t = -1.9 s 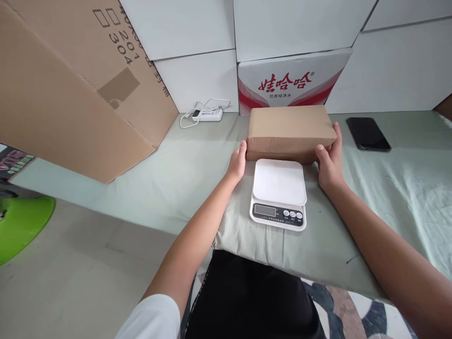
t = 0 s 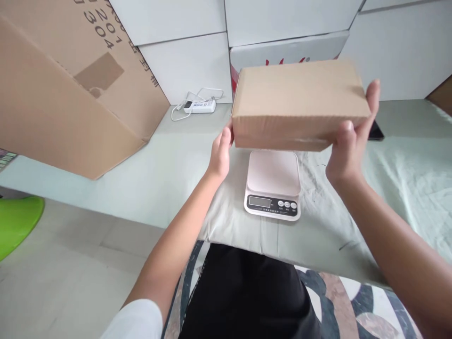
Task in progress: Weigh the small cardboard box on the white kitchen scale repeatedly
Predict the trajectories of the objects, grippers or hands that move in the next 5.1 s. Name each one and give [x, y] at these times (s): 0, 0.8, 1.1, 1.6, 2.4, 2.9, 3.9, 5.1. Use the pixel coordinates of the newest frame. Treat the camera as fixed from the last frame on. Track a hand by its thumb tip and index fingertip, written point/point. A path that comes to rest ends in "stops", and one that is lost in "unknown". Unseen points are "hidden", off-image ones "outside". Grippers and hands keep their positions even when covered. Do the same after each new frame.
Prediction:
small brown cardboard box: [298, 104] [288, 120] [289, 120] [289, 121] [296, 152] [294, 152] [285, 123] [283, 123]
left hand: [225, 126]/[245, 119] [240, 125]/[249, 123] [240, 124]/[253, 125] [243, 124]/[256, 126] [231, 174]/[246, 157] [230, 174]/[239, 154] [240, 127]/[252, 129] [235, 131]/[240, 130]
right hand: [339, 147]/[365, 86] [327, 126]/[329, 113] [326, 128]/[320, 116] [321, 128]/[319, 114] [338, 176]/[342, 141] [342, 178]/[360, 140] [320, 125]/[318, 112] [321, 127]/[323, 113]

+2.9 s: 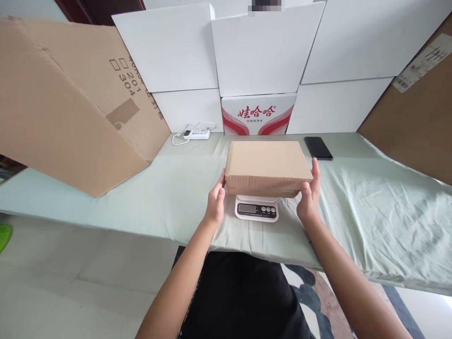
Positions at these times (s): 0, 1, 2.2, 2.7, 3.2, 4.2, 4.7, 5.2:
small brown cardboard box: [267, 168] [262, 148] stops
left hand: [223, 185]/[229, 171] [230, 150]/[238, 151] [225, 154]/[229, 152] [227, 155]/[230, 155] [217, 151]/[222, 160] [188, 151]/[182, 165] [184, 153]/[176, 166] unknown
right hand: [299, 184]/[308, 159] [284, 149]/[284, 140] [287, 150]/[289, 141] [287, 150]/[285, 143] [288, 150]/[286, 142] [319, 137]/[318, 161] [317, 141]/[321, 162] [317, 146]/[323, 161]

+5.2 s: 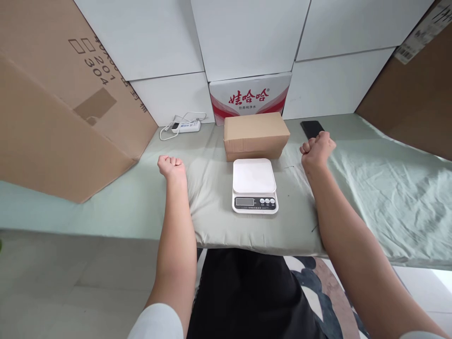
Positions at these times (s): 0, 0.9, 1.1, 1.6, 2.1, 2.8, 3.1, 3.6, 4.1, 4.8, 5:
small brown cardboard box: [256, 136] [256, 136] [256, 136] [255, 135] [261, 154] [262, 156] [263, 157] [266, 157] [271, 154] [272, 132] [263, 121]
right hand: [316, 130]/[322, 146] [310, 129]/[300, 124] [318, 128]/[306, 122] [285, 133]/[276, 124] [290, 170]/[303, 139] [294, 174]/[301, 147] [310, 171]/[310, 148] [317, 164]/[306, 149] [332, 163]/[307, 150] [322, 147]/[318, 120] [302, 131]/[300, 107]

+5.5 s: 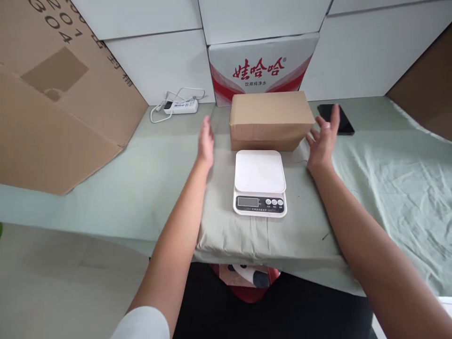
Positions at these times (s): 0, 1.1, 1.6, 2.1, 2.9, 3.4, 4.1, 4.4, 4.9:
small brown cardboard box: [270, 120] [270, 113] [277, 142] [275, 145] [274, 145] [274, 145] [268, 103] [265, 121] [265, 121]
left hand: [201, 119]/[208, 114] [224, 126]/[235, 114] [216, 177]/[230, 160] [213, 179]/[223, 154] [163, 157]/[173, 137] [173, 157]/[184, 138] [207, 116]/[228, 110] [217, 120]/[235, 121] [168, 121]/[190, 113]

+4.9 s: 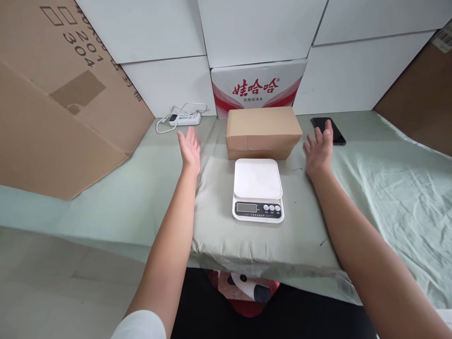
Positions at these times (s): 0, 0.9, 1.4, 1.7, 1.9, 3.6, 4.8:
small brown cardboard box: [263, 132] [263, 131] [264, 119] [272, 149] [273, 154] [269, 155] [263, 128]
left hand: [173, 132]/[193, 125] [210, 130]/[229, 133] [209, 134]/[226, 128] [207, 181]/[226, 160] [209, 182]/[226, 163] [206, 179]/[223, 162] [221, 136]/[232, 130]
right hand: [323, 132]/[322, 119] [288, 143]/[284, 125] [294, 143]/[299, 109] [306, 190]/[334, 136] [302, 194]/[331, 144] [313, 166]/[316, 139] [279, 144]/[299, 117]

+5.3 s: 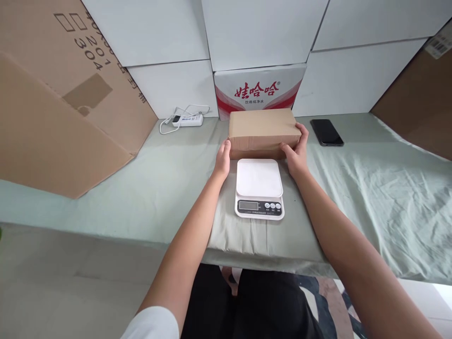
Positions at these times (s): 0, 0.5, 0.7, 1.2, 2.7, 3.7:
small brown cardboard box: [263, 133] [263, 133] [262, 133] [261, 130] [270, 157] [263, 133]
left hand: [226, 137]/[233, 136] [218, 136]/[222, 134] [222, 137]/[229, 135] [225, 138]/[233, 136] [220, 182]/[226, 163] [226, 139]/[236, 141]
right hand: [279, 146]/[294, 125] [289, 144]/[306, 120] [280, 145]/[297, 122] [276, 148]/[298, 120] [307, 183]/[323, 150] [284, 145]/[294, 125]

